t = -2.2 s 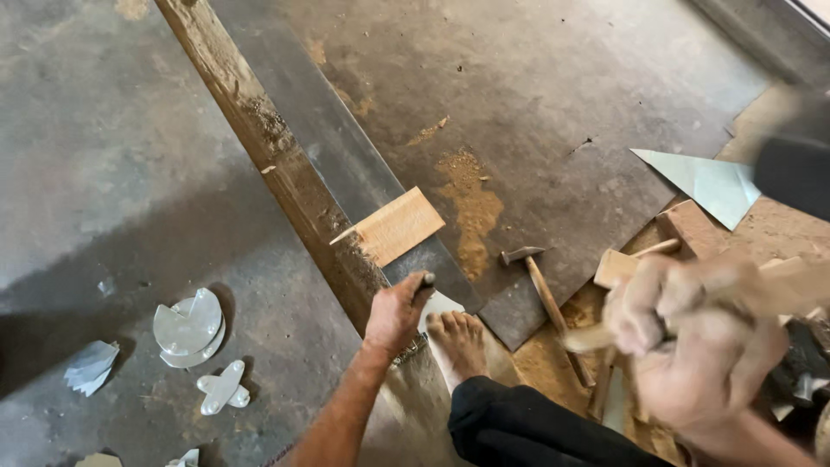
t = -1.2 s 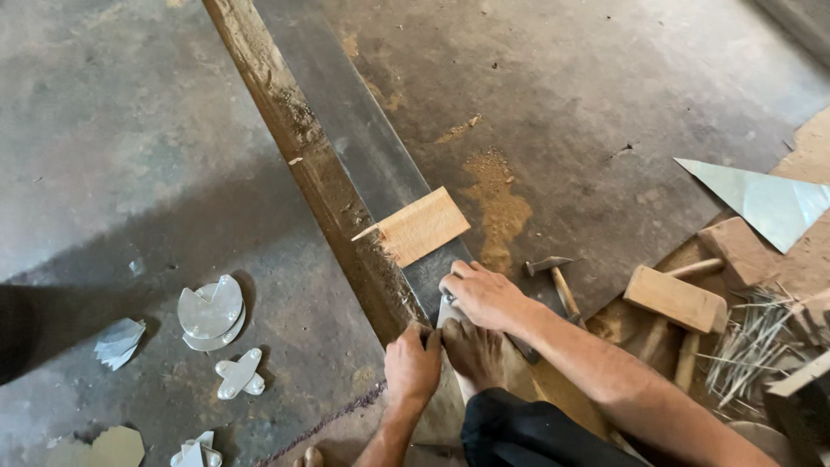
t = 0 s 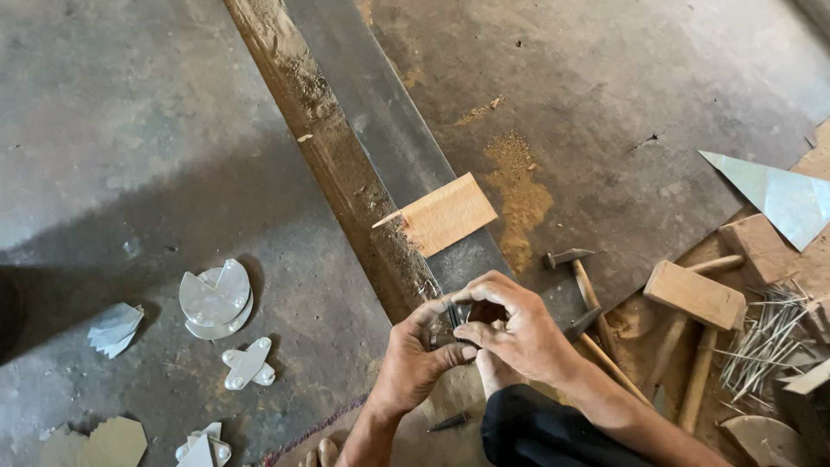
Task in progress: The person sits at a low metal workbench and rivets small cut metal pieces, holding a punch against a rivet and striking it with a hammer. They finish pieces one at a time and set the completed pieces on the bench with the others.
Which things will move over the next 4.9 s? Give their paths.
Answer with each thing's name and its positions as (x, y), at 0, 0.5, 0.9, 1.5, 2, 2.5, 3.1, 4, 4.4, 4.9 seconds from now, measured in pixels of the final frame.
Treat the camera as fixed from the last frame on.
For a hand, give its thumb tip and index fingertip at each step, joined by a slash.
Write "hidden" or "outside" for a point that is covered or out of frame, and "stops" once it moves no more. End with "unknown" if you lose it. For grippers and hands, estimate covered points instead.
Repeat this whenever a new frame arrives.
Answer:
stack of triangular metal plates: (458, 319) (465, 333) (475, 331) (480, 333) (464, 331) (440, 312) (477, 318) (459, 310) (401, 306) (169, 356)
left hand: (474, 350)/(468, 299) (476, 347)/(472, 307) (488, 350)/(483, 313) (483, 352)/(481, 308) (455, 334)/(463, 305) (451, 332)/(438, 293) (480, 349)/(451, 284) (435, 313)/(439, 302) (379, 313)/(372, 300) (149, 354)/(138, 349)
right hand: (459, 334)/(459, 303) (476, 333)/(469, 307) (477, 338)/(470, 306) (479, 332)/(471, 311) (494, 324)/(482, 310) (510, 292)/(490, 284) (495, 305)/(480, 291) (486, 308)/(482, 293) (454, 314)/(448, 300) (469, 325)/(473, 325)

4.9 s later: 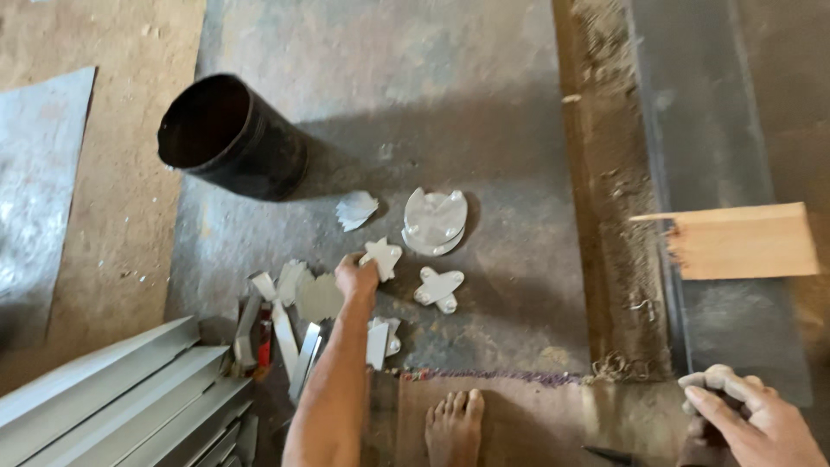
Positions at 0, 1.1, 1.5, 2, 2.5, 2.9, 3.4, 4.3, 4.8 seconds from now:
short dark metal punch: (610, 455) (610, 455) (610, 455) (610, 455) outside (698, 362) (788, 370) (716, 372) (656, 460)
stack of triangular metal plates: (377, 342) (433, 334) (713, 369) (734, 370) (743, 393) (764, 398) (764, 398) (764, 398) (748, 380)
left hand: (373, 250)/(365, 242) (452, 355)/(446, 341) (698, 379)/(711, 317) (742, 408)/(721, 328) outside/(606, 460) (708, 381)/(710, 362) (775, 374)/(783, 352) (709, 382)/(701, 361) (713, 383)/(694, 381)
right hand: (693, 389)/(694, 390) (667, 382)/(665, 370) (725, 372)/(729, 354) (758, 365)/(760, 353) (742, 377)/(737, 358) outside outside outside outside

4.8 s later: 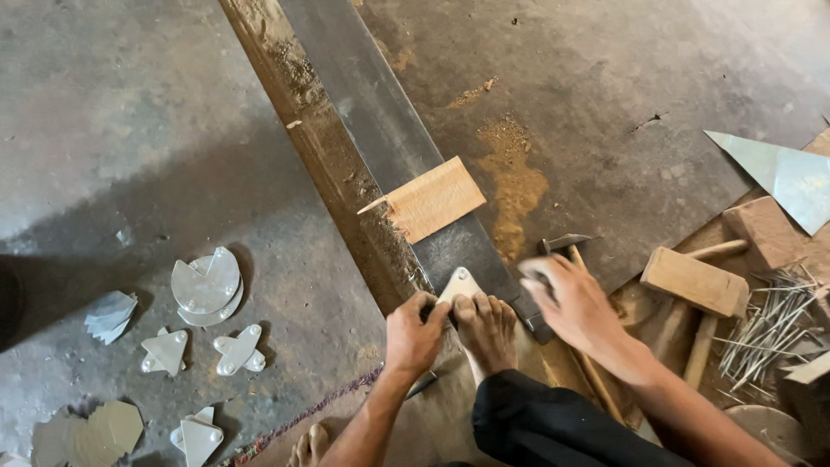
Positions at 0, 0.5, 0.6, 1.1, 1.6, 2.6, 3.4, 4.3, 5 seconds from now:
stack of triangular metal plates: (459, 289) (424, 297) (423, 303) (434, 323) (441, 328) (440, 338) (437, 338) (448, 328) (441, 361)
left hand: (445, 302)/(440, 308) (440, 320)/(427, 273) (438, 325)/(428, 281) (446, 352)/(447, 300) (450, 352)/(455, 311) (447, 349)/(452, 315) (432, 347)/(441, 310) (454, 348)/(445, 305) (440, 369)/(458, 351)
right hand: (527, 286)/(528, 271) (445, 302)/(435, 307) (443, 309)/(436, 310) (435, 338)/(433, 305) (442, 337)/(435, 311) (448, 334)/(439, 315) (465, 338)/(452, 314) (473, 304)/(460, 302) (466, 343)/(454, 325)

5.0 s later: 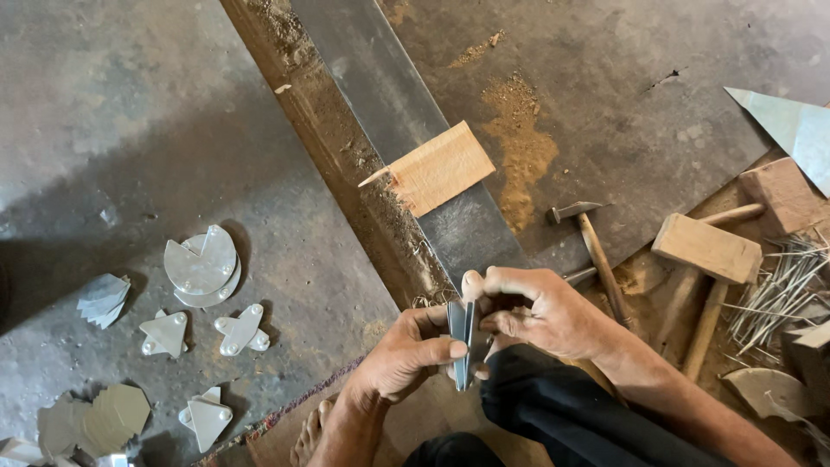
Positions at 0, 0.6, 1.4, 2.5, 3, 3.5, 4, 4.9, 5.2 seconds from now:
short dark metal punch: hidden hidden hidden (433, 351) (433, 351) (433, 351) (433, 351) (420, 331) (414, 333)
stack of triangular metal plates: (462, 340) (480, 301) (452, 280) (163, 325) (164, 333) stops
stack of triangular metal plates: (207, 419) (207, 419) (207, 419) (207, 419) (203, 406) (218, 405) (409, 278) (472, 265) (473, 267)
left hand: (461, 348)/(477, 328) (487, 331)/(465, 281) (446, 295)/(436, 273) (143, 329)/(121, 334) (205, 411)/(178, 383) (235, 402)/(208, 395) (420, 312)/(389, 255) (453, 353)/(435, 318) (426, 352)/(415, 340)
right hand: (487, 321)/(473, 302) (499, 285)/(483, 283) (481, 280)/(481, 268) (473, 326)/(474, 324) (479, 325)/(480, 328) (467, 345)/(463, 339) (441, 283)/(430, 270) (474, 246)/(471, 244) (469, 257)/(467, 235)

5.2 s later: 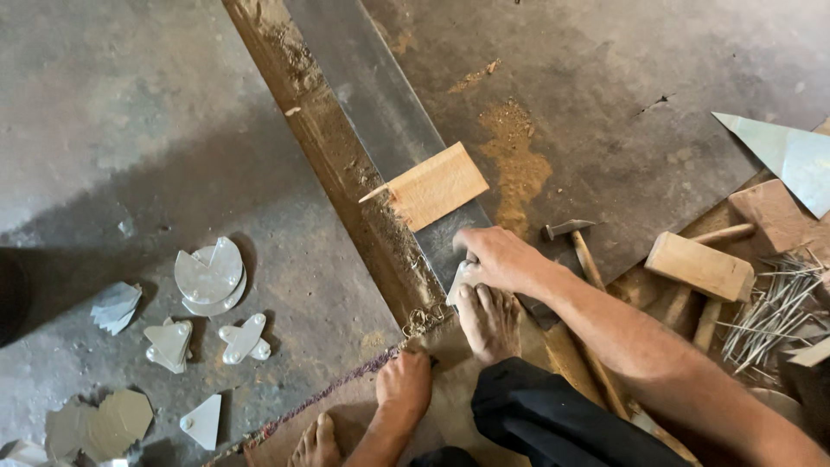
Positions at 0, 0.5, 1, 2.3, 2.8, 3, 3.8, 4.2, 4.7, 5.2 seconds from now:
dark-headed hammer with wooden handle: (599, 371) (599, 371) (584, 326) (576, 332) stops
short dark metal punch: (411, 348) (436, 259) (457, 257) (450, 314) (441, 326) (437, 331) (437, 331) (437, 331) (437, 331) hidden
stack of triangular metal plates: (464, 282) (473, 283) (473, 283) (473, 283) (460, 272) (425, 269) (353, 287) (379, 289) (387, 293) (347, 444)
left hand: (421, 366)/(410, 354) (457, 268)/(453, 252) (469, 263)/(464, 249) (448, 299)/(444, 300) (443, 284)/(441, 291) (406, 283)/(407, 281) (386, 317)/(385, 265) (402, 313)/(402, 271) (409, 310)/(408, 274) (387, 445)/(377, 351)
right hand: (461, 272)/(461, 251) (551, 297)/(569, 285) (573, 339)/(587, 349) (577, 378)/(554, 341) (490, 222)/(492, 184) (439, 261)/(436, 262) (366, 303)/(364, 269) (395, 302)/(389, 272) (407, 301)/(399, 275) (380, 410)/(369, 355)

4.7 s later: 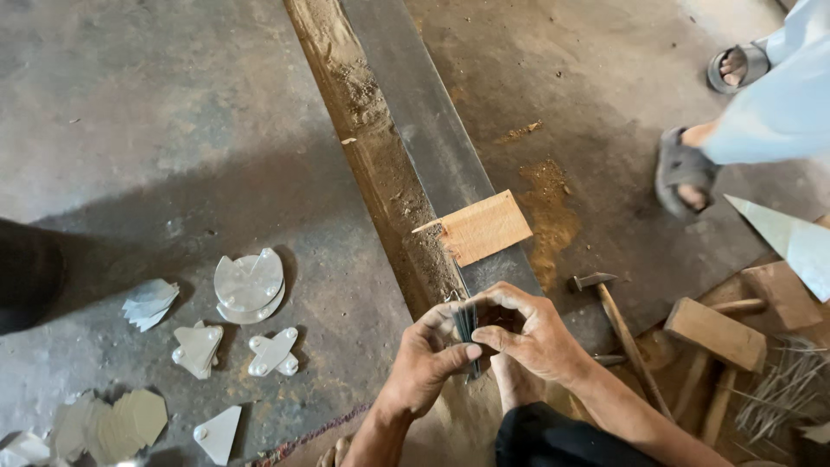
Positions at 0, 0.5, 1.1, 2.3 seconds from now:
stack of triangular metal plates: (467, 328) (503, 420) (480, 465) (379, 339)
left hand: (478, 347)/(473, 312) outside/(504, 381) outside/(491, 398) (373, 351)/(378, 349)
right hand: (478, 338)/(467, 312) (512, 436)/(502, 384) (543, 435)/(518, 414) (390, 326)/(381, 308)

